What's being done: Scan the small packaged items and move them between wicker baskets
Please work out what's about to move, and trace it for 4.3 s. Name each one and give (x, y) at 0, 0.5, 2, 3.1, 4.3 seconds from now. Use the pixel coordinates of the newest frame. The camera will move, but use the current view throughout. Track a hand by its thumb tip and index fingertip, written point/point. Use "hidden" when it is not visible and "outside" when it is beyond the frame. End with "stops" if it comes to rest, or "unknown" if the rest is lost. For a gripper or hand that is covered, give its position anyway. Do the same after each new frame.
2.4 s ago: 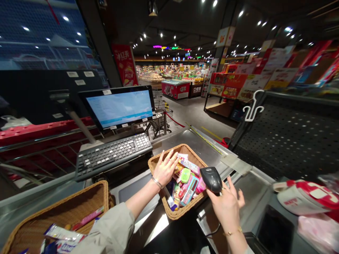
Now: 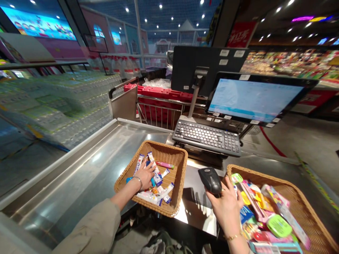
black handheld barcode scanner: (210, 181) (212, 181) (215, 183) (217, 184) (220, 183)
blue candy stick: hidden hidden (156, 170) (156, 166) (166, 158)
left hand: (151, 182)/(155, 179) (154, 182)/(156, 184) (149, 168)/(152, 170) (149, 166)/(151, 162) (159, 159)/(160, 156)
right hand: (208, 189)/(210, 186) (210, 189)/(212, 188) (214, 191)/(215, 188) (216, 191)/(217, 190) (218, 192)/(219, 188)

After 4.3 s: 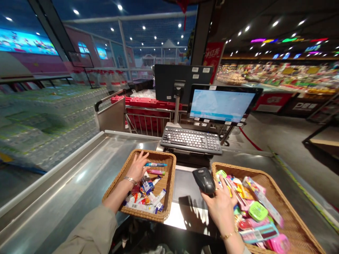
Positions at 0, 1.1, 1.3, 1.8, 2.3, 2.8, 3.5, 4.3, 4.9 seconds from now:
black handheld barcode scanner: (204, 181) (206, 187) (204, 187) (200, 187) (198, 187) (197, 187) (212, 190) (250, 203) (286, 222)
blue candy stick: (156, 164) (178, 170) (178, 170) (183, 168) (186, 168) (187, 167) (198, 166) (221, 172) (234, 176)
left hand: (148, 166)/(150, 163) (172, 171)/(172, 169) (171, 170)/(171, 170) (175, 168)/(176, 167) (178, 167)/(178, 165) (179, 166)/(180, 164) (191, 166)/(192, 163) (215, 168)/(216, 167) (227, 171)/(229, 172)
right hand: (203, 189)/(204, 186) (207, 197)/(206, 190) (206, 198)/(204, 193) (203, 200)/(200, 193) (202, 200)/(198, 192) (200, 198)/(197, 193) (213, 201)/(212, 195) (247, 212)/(249, 205) (283, 229)/(283, 224)

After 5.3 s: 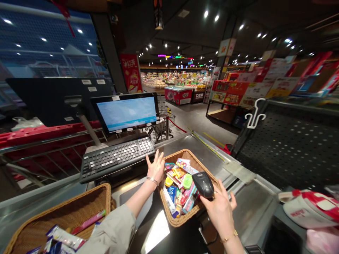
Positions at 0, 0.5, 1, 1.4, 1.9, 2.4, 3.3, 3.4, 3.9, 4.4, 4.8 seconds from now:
black handheld barcode scanner: (203, 184) (196, 182) (167, 184) (142, 195) (125, 207) (121, 211) stops
left hand: (162, 165)/(166, 164) (166, 168)/(163, 156) (145, 187)/(136, 169) (118, 210)/(105, 192) (77, 241)/(65, 221) outside/(56, 241) (61, 250)/(69, 244) (46, 250)/(53, 249) outside outside (66, 247)/(68, 241)
right hand: (202, 191)/(203, 185) (195, 189)/(196, 183) (166, 193)/(168, 187) (142, 207)/(143, 200) (123, 220)/(126, 213) (119, 225)/(122, 218) (122, 223)/(124, 213) stops

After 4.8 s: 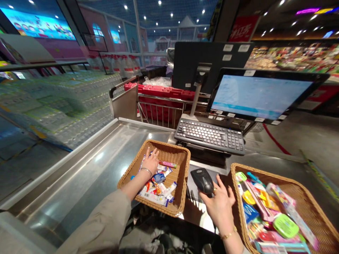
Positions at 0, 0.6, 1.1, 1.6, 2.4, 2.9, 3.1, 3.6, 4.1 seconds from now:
black handheld barcode scanner: (202, 181) (211, 185) (209, 184) (209, 183) (216, 188) (215, 188) (217, 190) (216, 187) (214, 188)
long white packet with dark blue ends: (159, 168) (155, 164) (168, 152) (163, 170) (168, 170) (168, 169) (168, 168) (173, 158) (187, 163)
left hand: (158, 166)/(158, 163) (167, 167)/(166, 162) (167, 154)/(166, 153) (157, 164)/(156, 158) (161, 164)/(162, 167) (160, 164)/(161, 166) (160, 163)/(162, 166) (163, 160)/(164, 158) (176, 164)/(178, 160)
right hand: (201, 190)/(202, 184) (210, 194)/(211, 187) (209, 194)/(208, 187) (208, 194)/(208, 188) (216, 197)/(216, 192) (215, 198)/(214, 194) (216, 199)/(216, 195) (215, 198)/(215, 192) (214, 199)/(213, 190)

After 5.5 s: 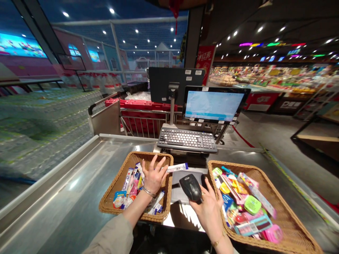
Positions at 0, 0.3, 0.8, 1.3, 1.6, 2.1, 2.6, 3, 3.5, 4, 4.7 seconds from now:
black handheld barcode scanner: (191, 188) (198, 188) (220, 192) (248, 202) (269, 211) (294, 226) (280, 213) (242, 191) (208, 179) (193, 177) (192, 178)
long white packet with dark blue ends: (177, 167) (182, 166) (203, 169) (224, 178) (233, 184) (238, 196) (229, 187) stops
left hand: (168, 171)/(169, 167) (174, 170)/(174, 165) (193, 169)/(195, 165) (214, 173)/(216, 170) (223, 178)/(226, 175) (230, 181)/(238, 183) (225, 173)/(232, 170) (203, 172)/(208, 166) (177, 172)/(180, 164) (157, 170)/(160, 164) (152, 171)/(154, 171)
right hand: (192, 197)/(190, 192) (200, 198)/(197, 190) (221, 201)/(221, 195) (245, 211)/(248, 206) (264, 217)/(267, 213) (288, 232)/(290, 227) (276, 219)/(274, 217) (239, 199)/(241, 197) (207, 187)/(208, 182) (193, 185)/(194, 180) (192, 185)/(192, 182)

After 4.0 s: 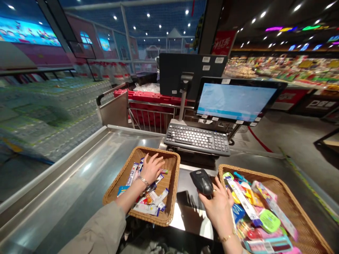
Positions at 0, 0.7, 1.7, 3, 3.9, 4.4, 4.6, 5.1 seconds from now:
black handheld barcode scanner: (202, 182) (201, 182) (204, 187) (205, 192) (202, 193) stops
pink candy stick with green tip: (163, 171) (163, 171) (161, 167) (175, 167) (181, 170) stops
left hand: (162, 169)/(166, 163) (157, 167)/(159, 168) (156, 165)/(158, 167) (168, 166)/(171, 163) (173, 168)/(178, 166) stops
right hand: (201, 192)/(203, 185) (200, 190)/(200, 187) (202, 194)/(204, 190) (206, 202)/(205, 193) (205, 206)/(201, 198) (206, 205)/(201, 197) (206, 205)/(201, 197) (205, 204)/(201, 195)

